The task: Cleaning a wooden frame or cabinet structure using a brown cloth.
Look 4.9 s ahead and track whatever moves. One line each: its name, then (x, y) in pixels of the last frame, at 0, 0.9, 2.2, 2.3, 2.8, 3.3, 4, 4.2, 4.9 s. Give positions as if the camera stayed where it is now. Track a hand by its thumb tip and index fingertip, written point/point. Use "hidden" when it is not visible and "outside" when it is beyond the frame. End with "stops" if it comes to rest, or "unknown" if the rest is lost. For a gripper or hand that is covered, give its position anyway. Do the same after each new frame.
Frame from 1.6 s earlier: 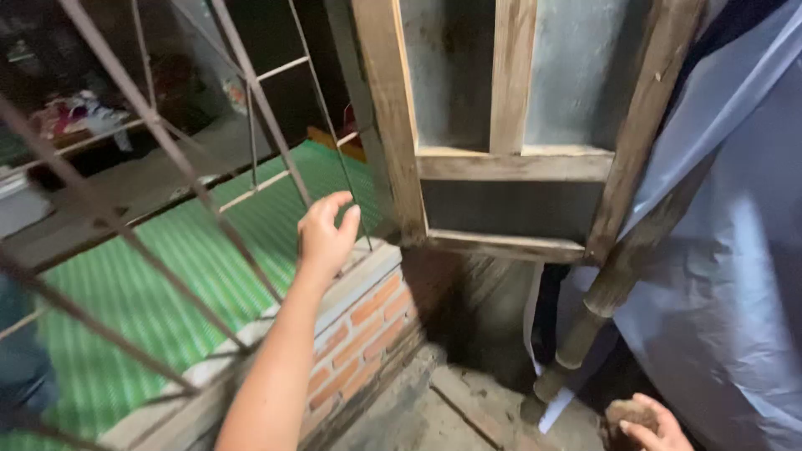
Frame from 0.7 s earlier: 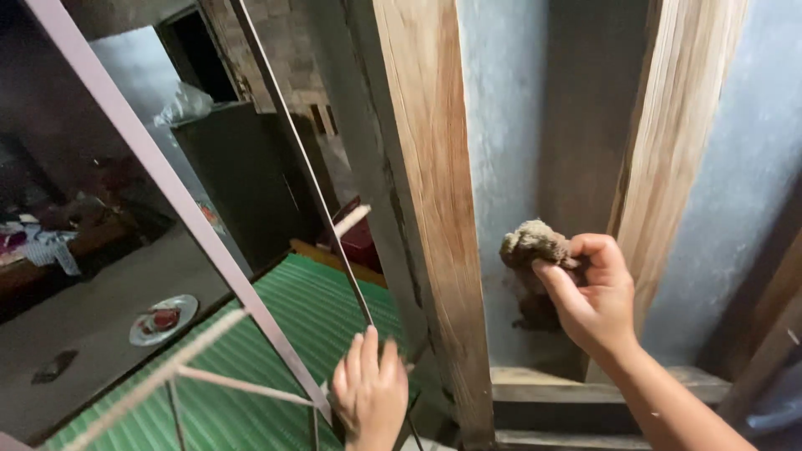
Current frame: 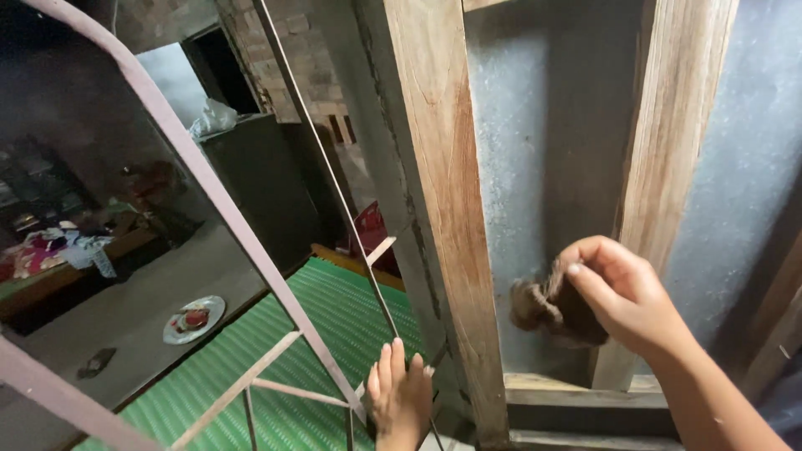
brown cloth: (560, 304) (569, 363) (429, 174) (394, 102) (410, 141) (418, 168) (415, 171) (419, 209) (447, 300)
left hand: (426, 374)/(416, 356) (514, 361)/(501, 339) (429, 190)/(431, 205) (437, 116)/(422, 138) (432, 151)/(427, 153) (452, 170)/(421, 186) (447, 201)/(443, 199) (445, 234)/(447, 230) (471, 318)/(462, 322)
right hand: (571, 269)/(565, 268) (611, 350)/(605, 334) (505, 307)/(505, 262) (480, 311)/(481, 264) (482, 303)/(485, 264) (488, 292)/(480, 264) (464, 204)/(466, 168) (466, 236)/(464, 208) (490, 311)/(488, 290)

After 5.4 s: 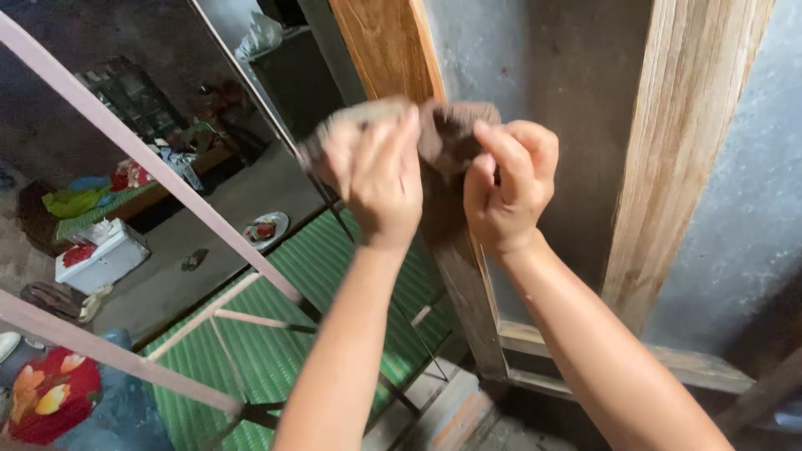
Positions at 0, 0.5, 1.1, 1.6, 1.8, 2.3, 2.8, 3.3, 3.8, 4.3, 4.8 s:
brown cloth: (414, 140) (414, 111) (448, 223) (433, 213) (376, 4) (388, 60) (439, 215) (450, 297) (457, 343) (467, 299) (463, 306)
left hand: (407, 128)/(413, 113) (442, 137)/(434, 89) (454, 238)/(455, 219) (425, 224)/(430, 207) (350, 44)/outside (392, 100)/(391, 63) (445, 230)/(440, 211) (451, 308)/(451, 294) (443, 350)/(451, 334) (463, 307)/(468, 290) (456, 306)/(463, 281)
right hand: (492, 155)/(483, 129) (459, 189)/(449, 164) (474, 256)/(467, 243) (473, 240)/(467, 229) (417, 93)/(394, 52) (427, 131)/(409, 102) (464, 249)/(448, 230) (461, 327)/(455, 309) (474, 370)/(468, 354) (463, 325)/(466, 310) (466, 335)/(473, 315)

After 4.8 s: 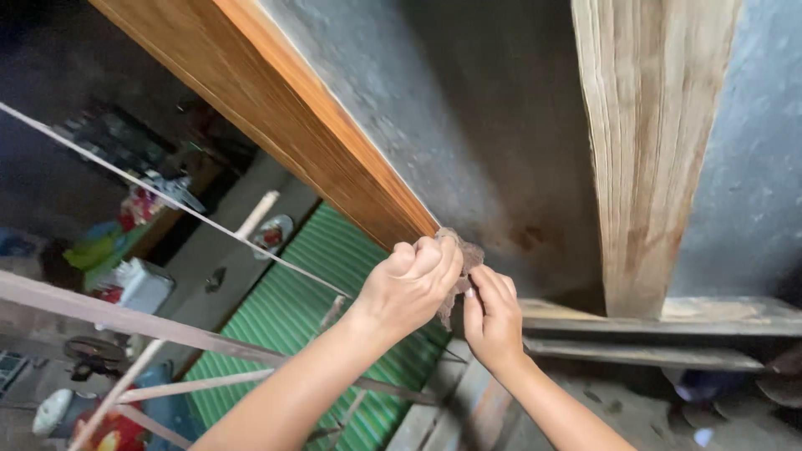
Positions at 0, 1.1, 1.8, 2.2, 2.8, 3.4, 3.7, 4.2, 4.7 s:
brown cloth: (456, 263) outside (382, 162) outside (373, 173) (463, 271) (489, 297) (489, 322) (430, 271)
left hand: (444, 267)/(445, 238) outside (363, 204)/(372, 167) (151, 56)/outside (335, 197)/(315, 91) (431, 290)/(446, 251) (462, 302)/(462, 261) (467, 322)/(452, 292) (364, 149)/(251, 118)
right hand: (472, 292)/(475, 269) (259, 110)/outside (368, 220)/(398, 155) (197, 32)/outside (392, 210)/(389, 188) (464, 287)/(471, 280) (492, 313)/(497, 304) (496, 337)/(501, 313) (456, 291)/(452, 261)

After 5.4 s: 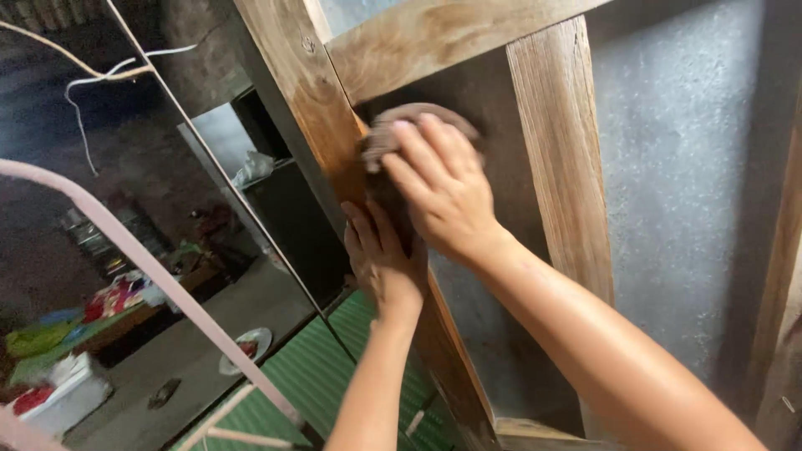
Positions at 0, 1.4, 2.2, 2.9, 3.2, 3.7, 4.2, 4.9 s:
brown cloth: (414, 133) (503, 243) hidden (491, 318) (509, 361) (501, 255) (512, 334) (466, 358)
left hand: (419, 234)/(369, 198) (416, 244)/(382, 206) (443, 338)/(431, 306) (444, 361)/(441, 328) (447, 366)/(448, 332) (455, 370)/(451, 335) (453, 376)/(457, 339) (438, 357)/(436, 329)
right hand: (409, 182)/(392, 152) (510, 263)/(516, 261) unknown

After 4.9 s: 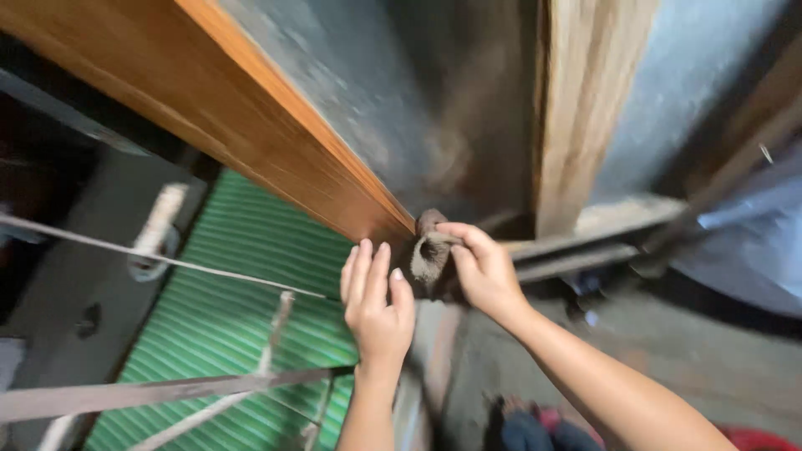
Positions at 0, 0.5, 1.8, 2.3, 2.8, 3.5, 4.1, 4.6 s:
brown cloth: (432, 254) outside (440, 239) (482, 269) (520, 215) (628, 59) (564, 233) (648, 212)
left hand: (399, 272)/(387, 240) (206, 2)/outside (290, 34)/outside (284, 68)/outside (307, 67)/outside (297, 65)/outside (500, 267)/(497, 242) (496, 303)/(489, 265)
right hand: (457, 246)/(443, 227) outside (455, 258)/(444, 233) (495, 290)/(489, 268) outside (576, 132)/(558, 116) (551, 271)/(538, 255) (643, 234)/(650, 209)

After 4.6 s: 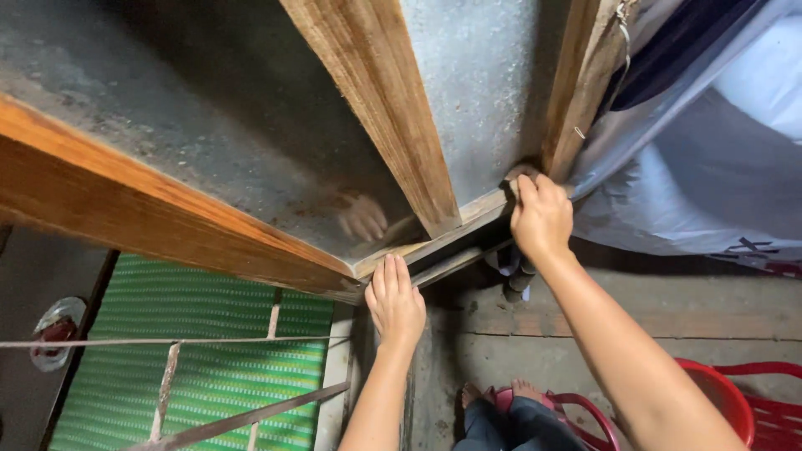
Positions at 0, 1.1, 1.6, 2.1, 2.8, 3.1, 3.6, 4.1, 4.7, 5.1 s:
brown cloth: (520, 182) (478, 209) (425, 297) (404, 233) (341, 254) (387, 240) (363, 218) (345, 110) (431, 225) (431, 237)
left hand: (414, 289)/(398, 256) (410, 287)/(403, 248) (429, 303)/(419, 280) (410, 240)/(406, 224) (364, 268)/(357, 258) (408, 239)/(402, 240) (332, 234)/(323, 208) (356, 137)/(329, 113) (434, 238)/(420, 219) (423, 243)/(421, 227)
right hand: (521, 201)/(520, 179) (484, 227)/(472, 214) (440, 306)/(430, 298) (488, 229)/(481, 196) (492, 223)/(482, 196) (494, 221)/(487, 193) (500, 224)/(490, 195) (502, 227)/(495, 197) (504, 226)/(501, 193) (507, 222)/(499, 191)

